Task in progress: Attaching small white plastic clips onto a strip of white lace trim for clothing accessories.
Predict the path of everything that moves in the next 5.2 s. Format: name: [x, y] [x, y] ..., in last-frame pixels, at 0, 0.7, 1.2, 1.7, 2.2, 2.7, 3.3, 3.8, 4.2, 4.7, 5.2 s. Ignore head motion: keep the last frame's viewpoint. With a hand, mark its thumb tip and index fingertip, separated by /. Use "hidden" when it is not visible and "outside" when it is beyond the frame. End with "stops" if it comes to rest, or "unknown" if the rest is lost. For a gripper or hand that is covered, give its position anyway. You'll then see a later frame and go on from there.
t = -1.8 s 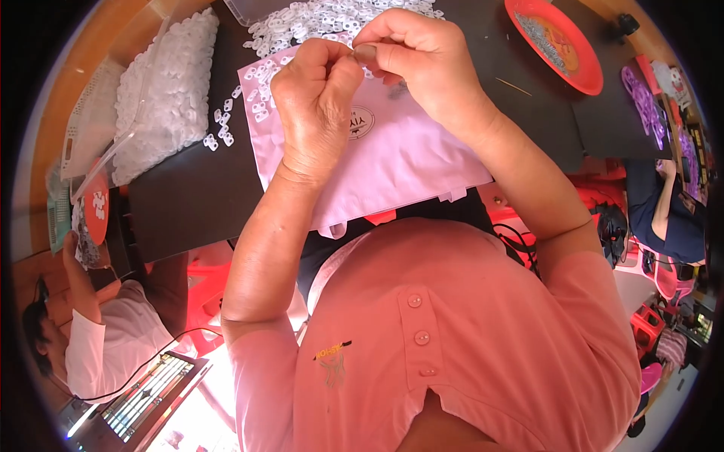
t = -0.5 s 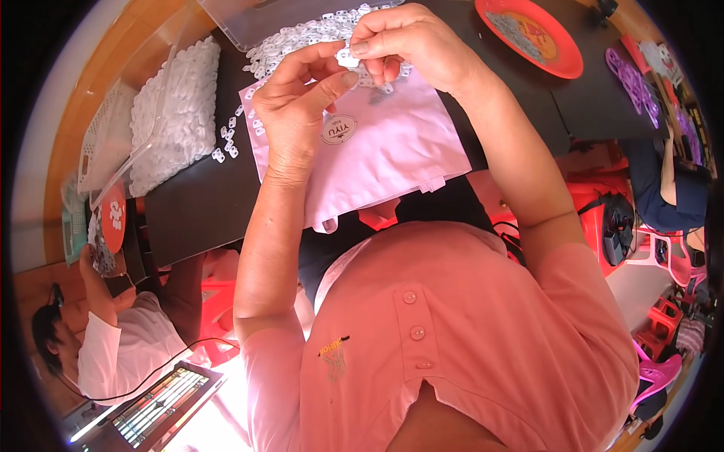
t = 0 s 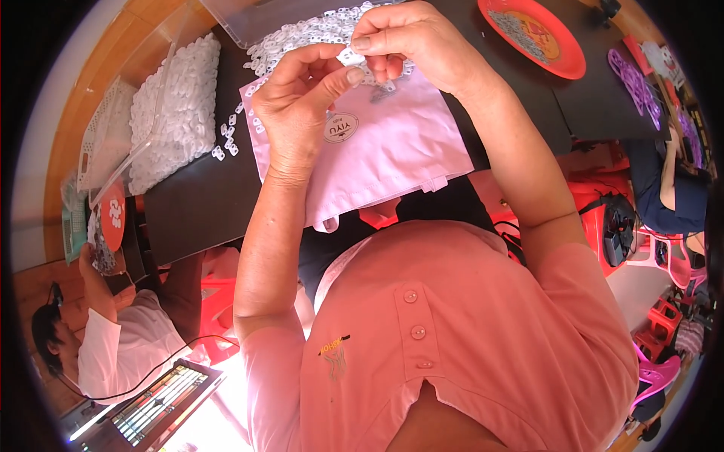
small white plastic clip: [351, 56] [336, 64] [338, 59] [334, 68] [340, 51] [338, 58] [316, 50] [334, 56] [334, 56] [333, 57] [111, 86]
left hand: [357, 73]/[339, 51] [353, 73]/[328, 64] [356, 67]/[332, 58] [354, 72]/[329, 62] [354, 70]/[329, 48] [343, 69]/[327, 56] [304, 59]/[328, 57] [320, 60]/[326, 50] [324, 63]/[324, 48] [325, 68]/[321, 51] [110, 94]/[109, 82]
right hand: [352, 45]/[357, 56] [341, 52]/[345, 66] [345, 50]/[348, 60] [343, 57]/[346, 68] [353, 37]/[351, 48] [344, 44]/[345, 58] [347, 45]/[342, 47] [344, 52]/[337, 45] [351, 52]/[341, 44] [346, 49]/[338, 42] [363, 21]/[359, 20]

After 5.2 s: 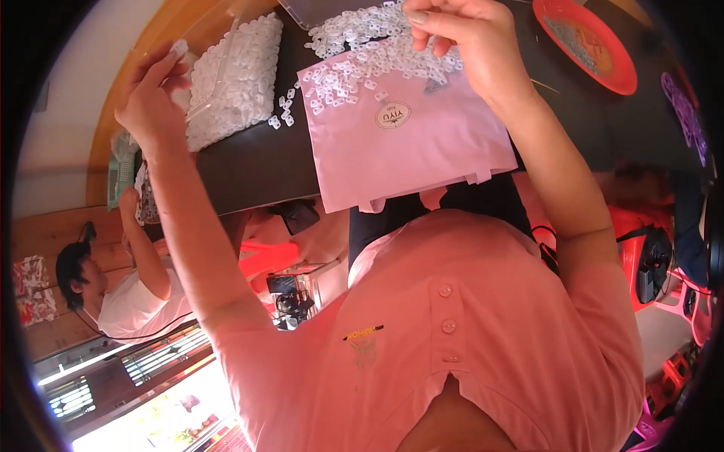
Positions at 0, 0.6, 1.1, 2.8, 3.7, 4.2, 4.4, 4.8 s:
left hand: [177, 54]/[176, 44] [365, 82]/[370, 75] [367, 98]/[366, 91] [405, 97]/[407, 88] [379, 72]/[379, 58] [398, 99]/[396, 93] [407, 101]/[407, 96] [401, 90]/[401, 88]
right hand: [420, 13]/[416, 13] [419, 20]/[417, 20] [409, 38]/[407, 38] [416, 24]/[415, 27] [394, 70]/[393, 65] [403, 51]/[402, 49] [404, 48]/[402, 46] [405, 45]/[404, 43]

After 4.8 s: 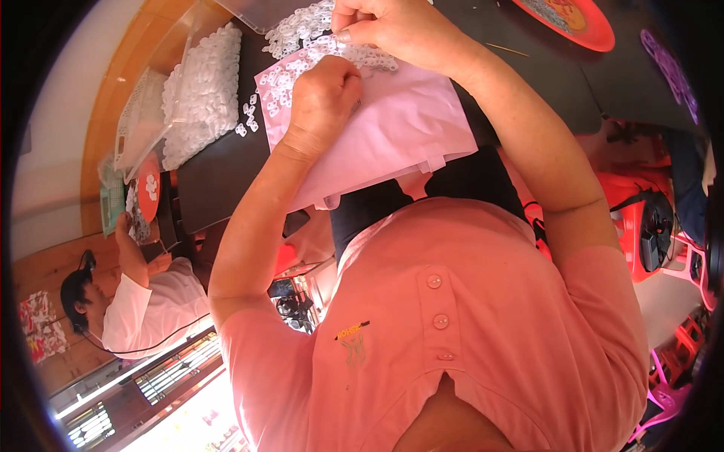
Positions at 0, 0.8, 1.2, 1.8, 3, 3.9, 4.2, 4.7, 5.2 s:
left hand: [354, 80]/[354, 78] [318, 58]/[328, 64] [318, 96]/[316, 87] [329, 95]/[323, 88] [315, 41]/[325, 39] [327, 50]/[329, 48] [326, 46]/[329, 42] [326, 46]/[331, 47] [316, 39]/[321, 41]
right hand: [344, 33]/[343, 32] [334, 52]/[333, 46] [328, 41]/[331, 39] [331, 56]/[327, 51] [340, 37]/[338, 31] [346, 42]/[342, 37] [349, 43]/[344, 41] [352, 35]/[347, 35] [358, 19]/[356, 18]

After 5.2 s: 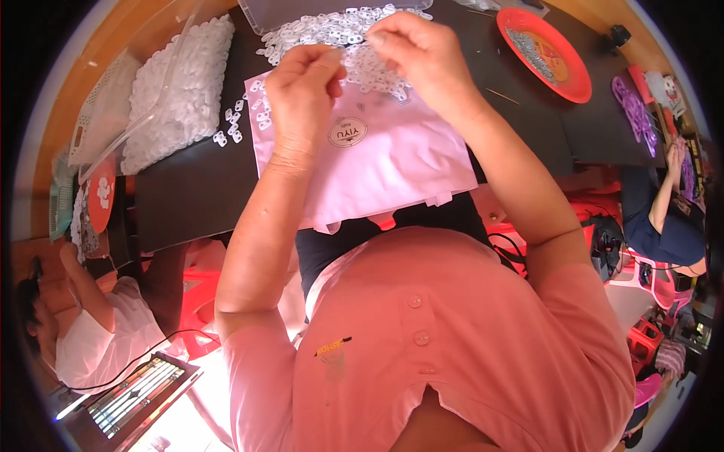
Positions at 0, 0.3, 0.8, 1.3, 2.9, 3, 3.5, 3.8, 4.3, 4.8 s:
small white plastic clip: hidden hidden hidden hidden [300, 92] [301, 93] [348, 32] [343, 32] [338, 35] [334, 42]
left hand: [332, 52]/[335, 56] [292, 50]/[299, 51] [307, 50]/[313, 52] [267, 51]/[271, 52] [272, 42]/[298, 38] [275, 43]/[297, 40] [299, 45]/[306, 47] [311, 49]/[317, 51] [316, 52]/[323, 54] [322, 51]/[328, 54]
right hand: [379, 42]/[376, 40] [427, 104]/[428, 100] [430, 64]/[422, 60] [377, 50]/[368, 44] [312, 94]/[303, 87] [311, 95]/[303, 88] [351, 34]/[345, 30] [351, 32]/[341, 27] [345, 38]/[337, 31] [345, 41]/[335, 36]

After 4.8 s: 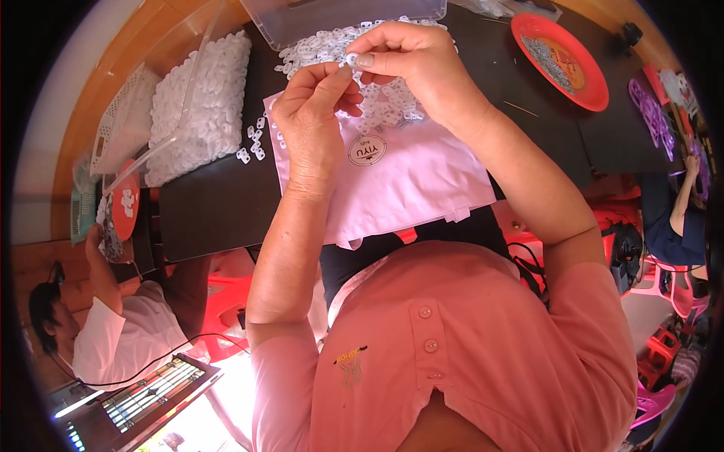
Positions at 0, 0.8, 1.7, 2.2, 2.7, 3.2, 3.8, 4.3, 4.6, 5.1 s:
small white plastic clip: [352, 60] [345, 68] [472, 70] [473, 69] [473, 75] [399, 89] [401, 94] [297, 59] hidden hidden
left hand: [340, 69]/[346, 72] [345, 73]/[347, 78] [340, 69]/[347, 72] [350, 74]/[355, 78] [359, 79]/[366, 81] [409, 106]/[399, 86] [412, 107]/[396, 93] [297, 65]/[283, 62] [154, 77]/[144, 71] [326, 135]/[324, 125]
right hand: [362, 59]/[352, 54] [351, 67]/[354, 73] [475, 65]/[480, 62] [478, 70]/[483, 67] [474, 74]/[486, 75] [404, 89]/[419, 104] [407, 84]/[417, 104] [409, 55]/[413, 77] [400, 66]/[408, 83] [407, 109]/[411, 108]

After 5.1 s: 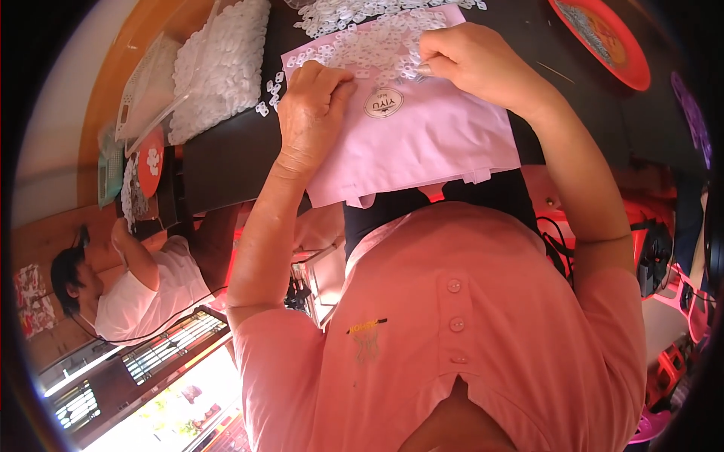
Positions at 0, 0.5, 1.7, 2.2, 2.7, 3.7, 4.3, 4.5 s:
left hand: [347, 86]/[344, 76] [396, 85]/[398, 76] [400, 77]/[402, 73] [405, 81]/[409, 72] [405, 77]/[403, 73] [396, 56]/[404, 61] [391, 55]/[400, 65] [384, 62]/[393, 71]
right hand: [431, 61]/[436, 60] [427, 50]/[433, 50] [430, 39]/[435, 40] [430, 33]/[430, 35] [430, 36]/[431, 36] [419, 46]/[413, 40] [423, 45]/[417, 38] [415, 53]/[413, 47]

